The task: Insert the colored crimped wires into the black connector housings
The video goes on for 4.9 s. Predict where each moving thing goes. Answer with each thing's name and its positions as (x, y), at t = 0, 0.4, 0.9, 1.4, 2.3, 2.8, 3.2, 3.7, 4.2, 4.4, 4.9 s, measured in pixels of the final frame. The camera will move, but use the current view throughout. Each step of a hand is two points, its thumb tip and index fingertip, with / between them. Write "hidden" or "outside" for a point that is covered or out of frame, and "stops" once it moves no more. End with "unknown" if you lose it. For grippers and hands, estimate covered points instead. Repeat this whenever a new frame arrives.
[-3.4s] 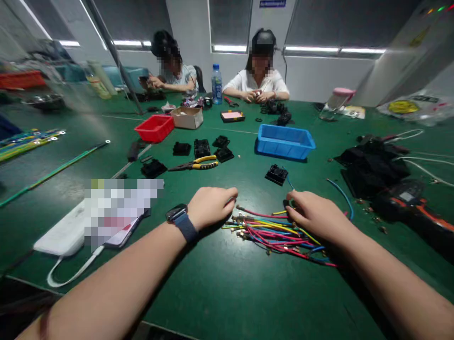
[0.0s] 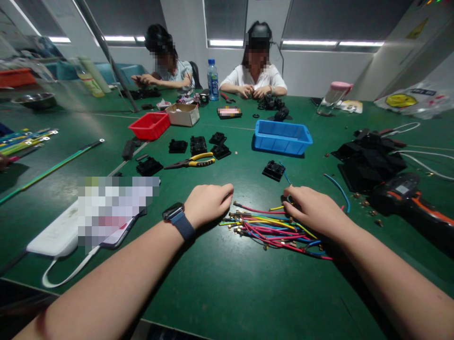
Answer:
black connector housing: (274, 170) (274, 170) (274, 170) (274, 170) (274, 170) (274, 170) (274, 170) (258, 191) (252, 192) stops
left hand: (232, 196)/(229, 197) (232, 196)/(229, 197) (231, 196)/(229, 196) (232, 196)/(229, 196) (232, 197)/(229, 196) (233, 195)/(231, 194) (246, 174)/(244, 179) (248, 196)/(246, 178) (248, 198)/(249, 186) stops
right hand: (287, 203)/(287, 202) (287, 203)/(287, 202) (286, 203)/(287, 202) (286, 204)/(287, 202) (286, 203)/(287, 201) (285, 203)/(286, 201) (281, 176)/(283, 161) (266, 200)/(259, 187) (292, 180)/(294, 178) (291, 178)/(289, 181) (285, 186)/(282, 185)

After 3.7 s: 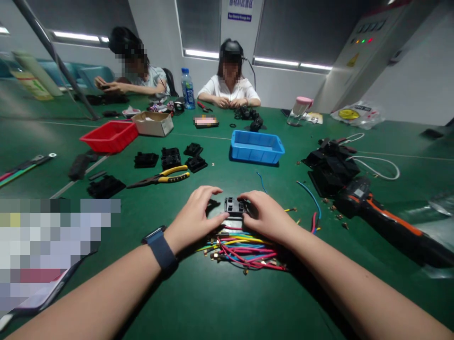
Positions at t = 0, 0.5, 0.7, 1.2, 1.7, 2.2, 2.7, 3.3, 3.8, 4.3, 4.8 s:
black connector housing: (236, 207) (229, 210) (228, 209) (230, 208) (232, 212) (234, 213) (233, 214) (232, 214) (228, 213) stops
thin blue crimped wire: (262, 182) (262, 182) (262, 182) (259, 195) (253, 198) (245, 212) (242, 214) hidden hidden hidden hidden
left hand: (225, 213)/(224, 194) (225, 216)/(227, 201) (225, 214)/(225, 200) (226, 216)/(226, 201) (223, 219)/(226, 203) (227, 222)/(226, 208) stops
right hand: (245, 215)/(238, 201) (270, 191)/(271, 188) (269, 189)/(267, 192) (263, 198)/(260, 197) (254, 201)/(253, 200) (246, 214)/(243, 213) (243, 217)/(239, 217) (244, 213)/(241, 213) (239, 217)/(236, 218) stops

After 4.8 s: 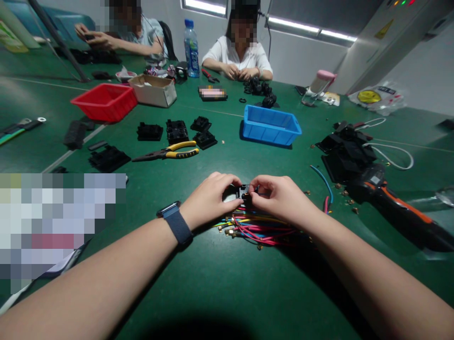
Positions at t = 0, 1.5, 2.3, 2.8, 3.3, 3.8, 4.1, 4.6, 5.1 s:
right hand: (253, 197)/(250, 197) (248, 197)/(247, 197) (248, 196)/(246, 197) (247, 197)/(247, 199) (246, 198)/(250, 199) (261, 201)/(258, 196) (263, 204)/(257, 200) stops

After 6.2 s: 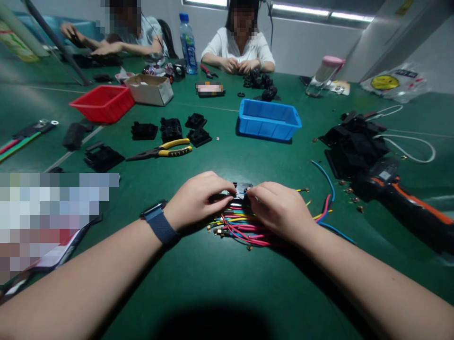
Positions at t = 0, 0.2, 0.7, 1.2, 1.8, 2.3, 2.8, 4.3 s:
left hand: (231, 198)/(236, 194) (230, 200)/(239, 196) (231, 200)/(239, 196) (233, 189)/(233, 187) (237, 191)/(228, 185) (238, 184)/(236, 182) (238, 190)/(236, 184) (232, 191)/(236, 186)

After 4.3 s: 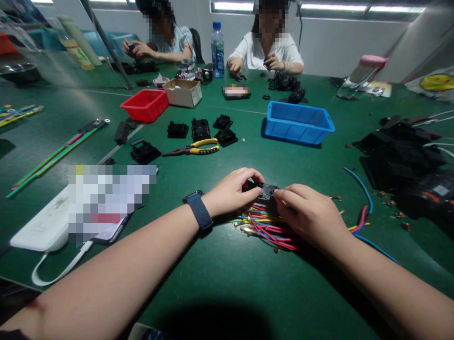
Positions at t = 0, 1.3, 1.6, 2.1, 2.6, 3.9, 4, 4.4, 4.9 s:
thin blue crimped wire: (272, 194) (275, 193) (274, 195) (277, 196) (277, 195) (293, 208) (294, 209) (292, 214) (295, 197)
left hand: (261, 191)/(264, 186) (262, 192)/(264, 186) (260, 190)/(263, 184) (261, 192)/(263, 185) (262, 192)/(264, 185) (260, 196)/(261, 195) stops
right hand: (280, 202)/(275, 203) (279, 199)/(275, 198) (278, 199)/(275, 199) (278, 200)/(276, 198) (278, 201)/(277, 201) (281, 202)/(276, 195) (279, 200)/(273, 198) (277, 201)/(270, 194) (274, 196)/(270, 198)

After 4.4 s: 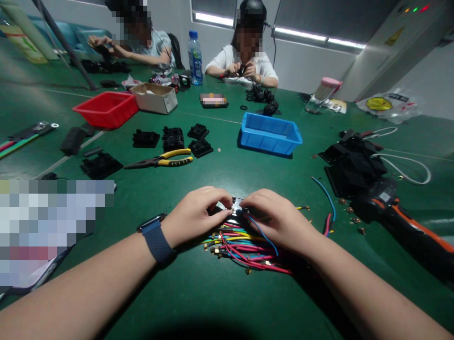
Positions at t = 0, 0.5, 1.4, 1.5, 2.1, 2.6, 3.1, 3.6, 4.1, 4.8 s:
thin blue crimped wire: (262, 232) (265, 214) (265, 207) (262, 206) (263, 204) (265, 208) (266, 212) (266, 210) (266, 207) (267, 211)
left hand: (229, 212)/(231, 209) (231, 212)/(233, 212) (235, 214)/(232, 213) (235, 213)/(233, 211) (235, 212)/(234, 210) (235, 210)/(233, 208) (233, 213)/(235, 210) (231, 215)/(235, 214) (232, 218)/(233, 220) (231, 217)/(235, 214)

